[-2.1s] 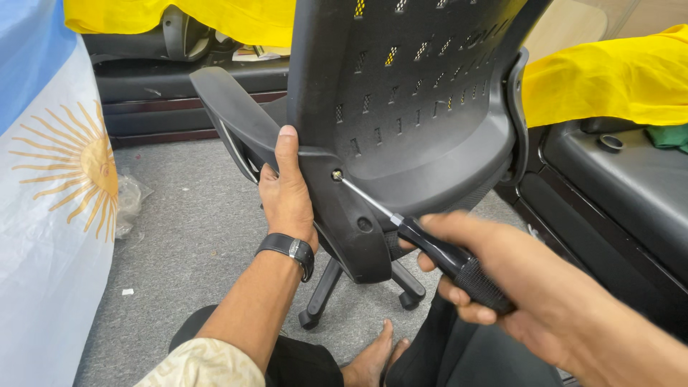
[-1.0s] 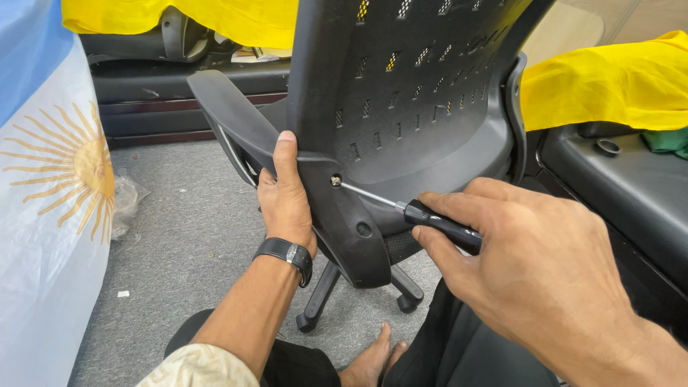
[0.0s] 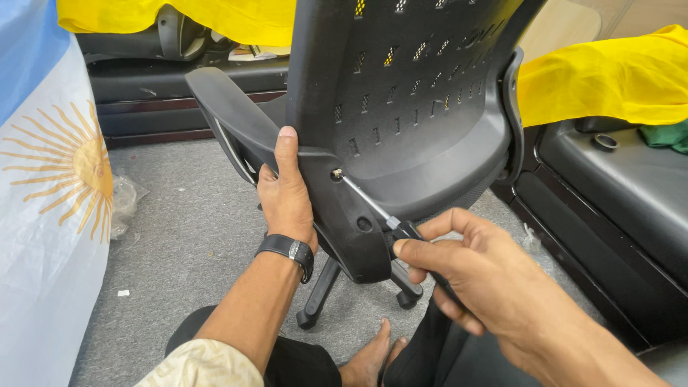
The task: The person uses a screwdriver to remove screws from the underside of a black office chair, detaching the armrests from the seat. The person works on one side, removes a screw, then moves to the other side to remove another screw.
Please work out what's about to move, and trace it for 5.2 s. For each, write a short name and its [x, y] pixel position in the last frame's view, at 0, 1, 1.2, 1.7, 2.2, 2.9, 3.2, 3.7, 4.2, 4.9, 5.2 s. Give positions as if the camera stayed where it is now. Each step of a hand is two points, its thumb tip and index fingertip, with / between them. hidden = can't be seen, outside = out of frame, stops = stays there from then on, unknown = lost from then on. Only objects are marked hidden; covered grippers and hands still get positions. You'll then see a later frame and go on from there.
black-handled screwdriver: [409, 233] [426, 226] [420, 227] [427, 240] [415, 235] [418, 243] [420, 226] [410, 235] [411, 234] [411, 230] [419, 232]
left hand: [287, 133]/[295, 149] [333, 175]/[297, 146] [334, 178]/[297, 150] [337, 183]/[296, 150] [336, 191]/[265, 160] [335, 192]/[331, 174] [334, 195]/[324, 176] [334, 190]/[332, 170] [338, 192]/[332, 176] [338, 187]/[336, 169] [340, 185]/[336, 168]
right hand: [405, 247]/[415, 254] [414, 241]/[430, 240] [429, 230]/[432, 253] [426, 232]/[424, 262] [420, 236]/[417, 250] [420, 239]/[420, 261] [422, 253]/[425, 229] [415, 244]/[425, 256] [416, 241]/[419, 254] [414, 250]/[415, 254] [417, 260]/[422, 247]

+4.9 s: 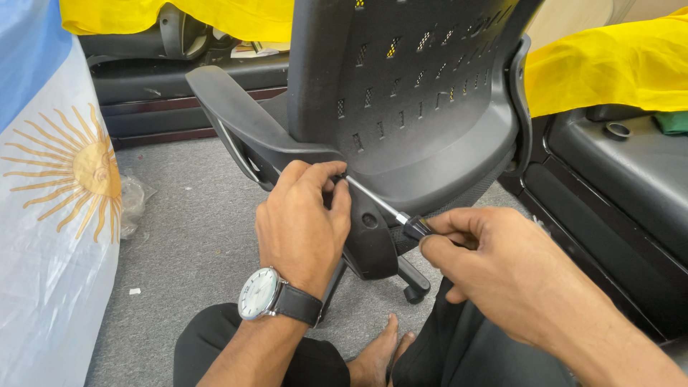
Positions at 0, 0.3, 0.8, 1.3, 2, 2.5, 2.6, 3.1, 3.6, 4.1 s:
black-handled screwdriver: [417, 228] [425, 229] [424, 229] [423, 226] [437, 207] [436, 215] [434, 221] [432, 240] [438, 244] [432, 246]
left hand: [341, 186]/[339, 168] [342, 184]/[338, 167] [343, 189]/[337, 171] [342, 189]/[335, 175] [349, 190]/[339, 177] [373, 175]/[382, 192] [368, 178]/[381, 195] [360, 179]/[379, 184] [359, 177]/[379, 177] [362, 177]/[376, 184]
right hand: [420, 249]/[422, 252] [424, 259]/[428, 244] [426, 252]/[426, 210] [435, 250]/[429, 217] [446, 232]/[458, 227] [432, 246]/[460, 229] [425, 245]/[446, 234] [453, 248]/[444, 279] [464, 222]/[425, 257] [446, 234]/[420, 271]

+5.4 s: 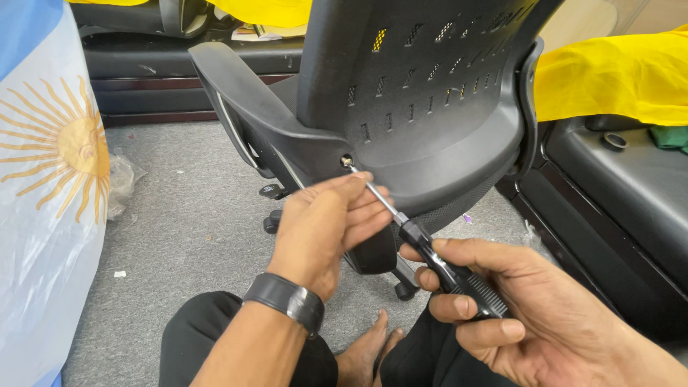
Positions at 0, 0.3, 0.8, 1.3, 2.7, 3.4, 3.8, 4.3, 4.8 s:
black-handled screwdriver: [428, 248] [430, 255] [425, 244] [435, 245] [553, 256] outside outside outside outside
small metal screw: [346, 161] [352, 162] [347, 166] [353, 164] [528, 276] outside outside outside hidden
left hand: [358, 175]/[373, 174] [348, 175]/[349, 151] [345, 175]/[342, 160] [351, 166]/[334, 165] [513, 280]/[510, 267] outside outside outside outside
right hand: [452, 246]/[426, 269] [445, 250]/[430, 274] [417, 258]/[416, 262] [437, 260]/[432, 275] [535, 269]/[516, 272] outside outside outside outside

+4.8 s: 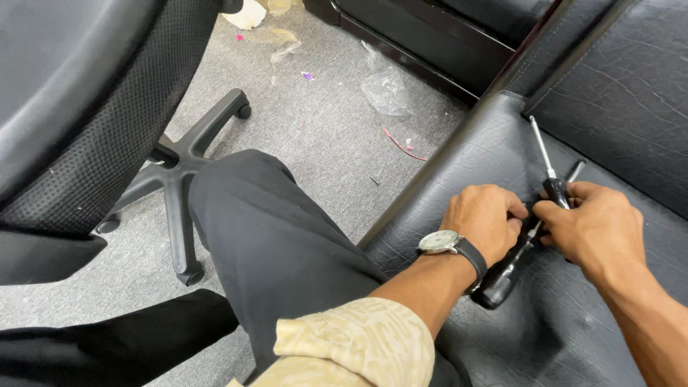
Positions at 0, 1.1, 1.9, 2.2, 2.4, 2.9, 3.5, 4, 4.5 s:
black-handled screwdriver: [556, 191] [519, 185] [181, 245] [167, 254] [145, 248] [91, 249] [76, 237] [64, 247] outside
left hand: [517, 221]/[522, 211] [451, 96]/[466, 107] outside/[40, 144] outside/[2, 198] outside outside outside outside outside
right hand: [543, 206]/[553, 200] [498, 198]/[507, 196] [178, 253]/[174, 267] [171, 281]/[173, 260] [154, 272]/[166, 264] [82, 237]/[104, 280] [73, 216]/[78, 252] [60, 229]/[56, 259] outside/[16, 210]

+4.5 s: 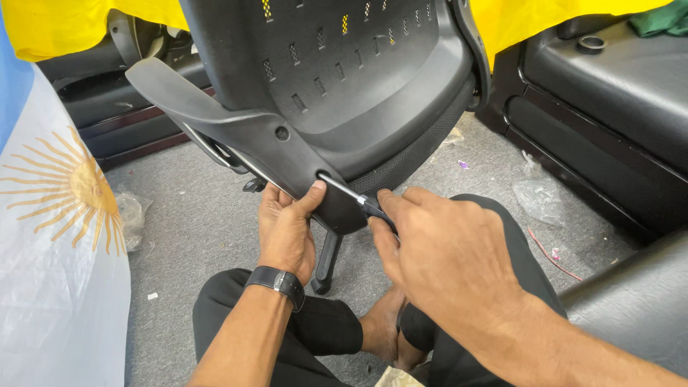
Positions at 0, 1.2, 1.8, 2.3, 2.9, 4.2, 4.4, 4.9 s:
black-handled screwdriver: [375, 211] [382, 215] [386, 204] [384, 209] [377, 204] [384, 201] [398, 199] [392, 186]
left hand: [320, 186]/[300, 166] [289, 154]/[289, 157] [294, 153]/[294, 158] [296, 152]/[296, 157] [295, 152]/[296, 154] [298, 152]/[295, 155] stops
right hand: [378, 222]/[389, 202] [376, 222]/[388, 198] [378, 213]/[394, 201] [393, 200]/[403, 239] [385, 199]/[391, 221] [397, 184]/[412, 237] [404, 177]/[392, 213] [391, 193]/[398, 188]

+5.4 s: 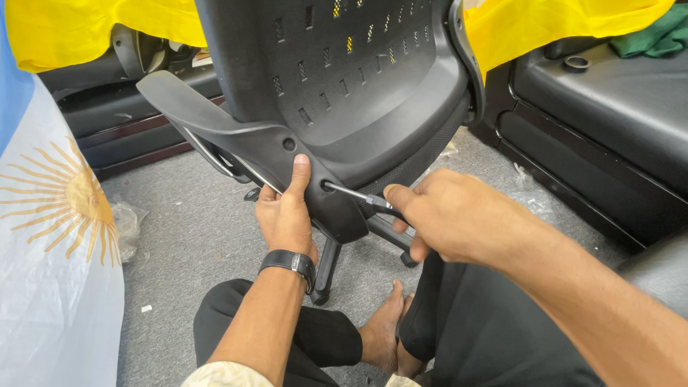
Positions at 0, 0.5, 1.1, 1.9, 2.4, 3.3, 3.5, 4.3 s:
black-handled screwdriver: [386, 205] [381, 200] [378, 187] [392, 185] [400, 193] [383, 187] [397, 190] [396, 205]
right hand: [394, 192]/[410, 219] [373, 214]/[386, 191] [371, 202]/[396, 189] [406, 178]/[407, 169] [405, 152]/[432, 204] [391, 193]/[410, 170] [364, 187]/[399, 161] [400, 180]/[416, 214]

